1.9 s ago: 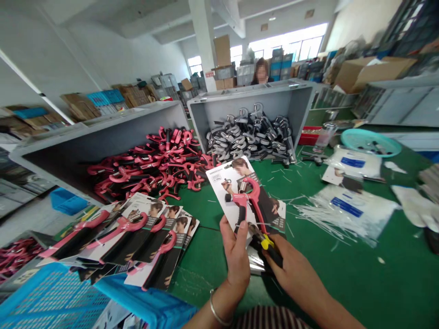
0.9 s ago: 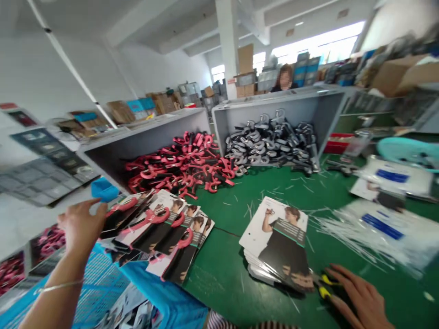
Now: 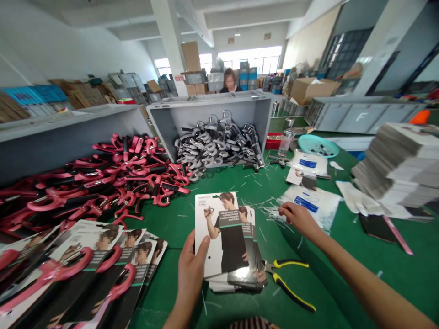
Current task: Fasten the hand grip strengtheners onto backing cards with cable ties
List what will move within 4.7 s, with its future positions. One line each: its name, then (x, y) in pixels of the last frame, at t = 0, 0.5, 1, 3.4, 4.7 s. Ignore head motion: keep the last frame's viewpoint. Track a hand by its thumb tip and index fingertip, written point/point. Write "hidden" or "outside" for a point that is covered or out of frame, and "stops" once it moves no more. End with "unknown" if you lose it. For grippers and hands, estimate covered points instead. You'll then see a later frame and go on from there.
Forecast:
printed backing card: (221, 234) (213, 245) (201, 247) (208, 247) (213, 241)
white cable tie: (280, 215) (266, 214) (225, 270) (199, 239) hidden
left hand: (208, 237)/(204, 226) (199, 247)/(200, 239) (194, 244)/(202, 233) (196, 242)/(200, 240) (206, 237)/(209, 229)
right hand: (280, 209)/(280, 215) (262, 202)/(263, 207) (217, 257)/(222, 261) (203, 236)/(204, 238) (274, 220)/(274, 222)

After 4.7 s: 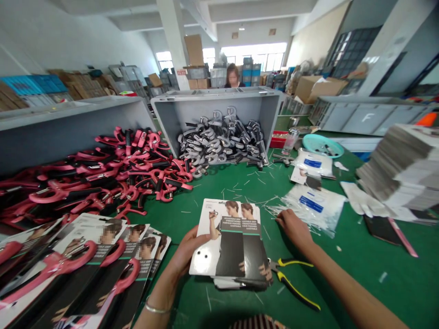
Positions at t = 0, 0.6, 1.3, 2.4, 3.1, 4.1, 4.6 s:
printed backing card: (219, 238) (224, 231) (220, 238) (214, 263) (216, 261) (229, 243) (233, 238)
white cable tie: (276, 217) (269, 221) (232, 249) (210, 228) (208, 229) (199, 228) (203, 245)
left hand: (212, 234)/(215, 226) (227, 245)/(238, 230) (196, 254)/(196, 247) (199, 244)/(200, 238) (204, 250)/(207, 245) (202, 238)/(204, 237) (179, 185)/(186, 182)
right hand: (279, 218)/(279, 220) (274, 224)/(271, 223) (231, 244)/(235, 249) (209, 228)/(209, 230) (210, 232)/(209, 232) (238, 226)/(234, 228) (259, 231)/(254, 228)

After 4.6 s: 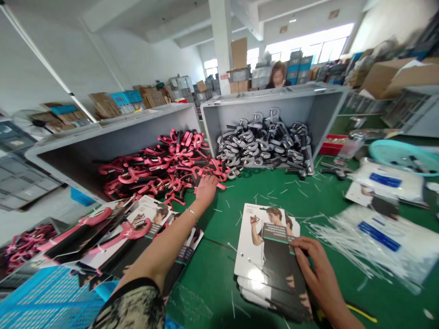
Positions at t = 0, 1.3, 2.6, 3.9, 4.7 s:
pink and black hand grip: (208, 177) (264, 239) (267, 256) (265, 252) (264, 251)
left hand: (216, 185)/(222, 183) (253, 229)/(260, 225) (266, 238)/(268, 239) (270, 288)/(273, 273) (254, 281)/(242, 255)
right hand: (298, 252)/(292, 247) (265, 237)/(264, 216) (265, 250)/(265, 258) (267, 239)/(261, 231) (319, 292)/(323, 265)

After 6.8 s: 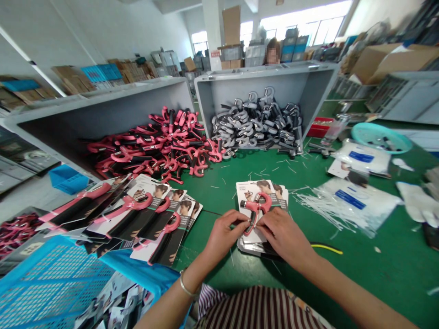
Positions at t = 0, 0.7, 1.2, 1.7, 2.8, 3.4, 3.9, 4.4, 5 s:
yellow and black cutting pliers: (320, 249) (320, 249) (320, 249) (320, 249) (320, 249) (348, 265) (310, 245) (275, 211) (288, 223)
left hand: (248, 223)/(250, 225) (250, 224)/(251, 227) (248, 223)/(251, 226) (251, 228)/(255, 230) (242, 226)/(244, 219) (260, 222)/(260, 218) (255, 215)/(259, 213) stops
right hand: (256, 226)/(258, 230) (257, 226)/(258, 229) (258, 226)/(258, 231) (257, 228)/(258, 232) (301, 242)/(299, 233) (343, 255)/(317, 255) (288, 235)/(285, 240) (272, 223)/(276, 229) (268, 226)/(281, 234)

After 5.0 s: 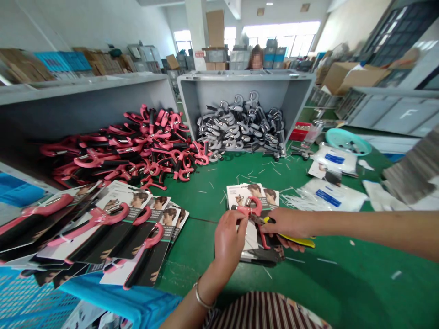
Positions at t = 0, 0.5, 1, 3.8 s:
yellow and black cutting pliers: (281, 232) (317, 275) (304, 300) hidden
printed backing card: (247, 217) (248, 216) (229, 195) hidden
pink and black hand grip: (252, 215) (249, 214) (232, 197) hidden
pile of carded pink hand grips: (115, 233) (115, 233) (115, 233) (107, 238)
left hand: (245, 219)/(247, 220) (238, 216)/(228, 207) (216, 199)/(213, 195) (47, 195)/(31, 195)
right hand: (258, 232)/(272, 239) (293, 253)/(277, 245) (286, 302)/(267, 265) (192, 224)/(193, 204)

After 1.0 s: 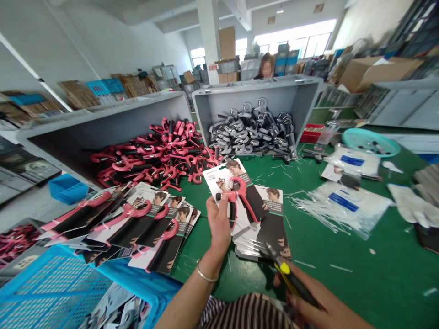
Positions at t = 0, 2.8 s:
pile of carded pink hand grips: (145, 227) (137, 227)
left hand: (223, 197)/(221, 194) (97, 191)/(88, 191)
right hand: (288, 296)/(272, 263) (202, 218)/(204, 203)

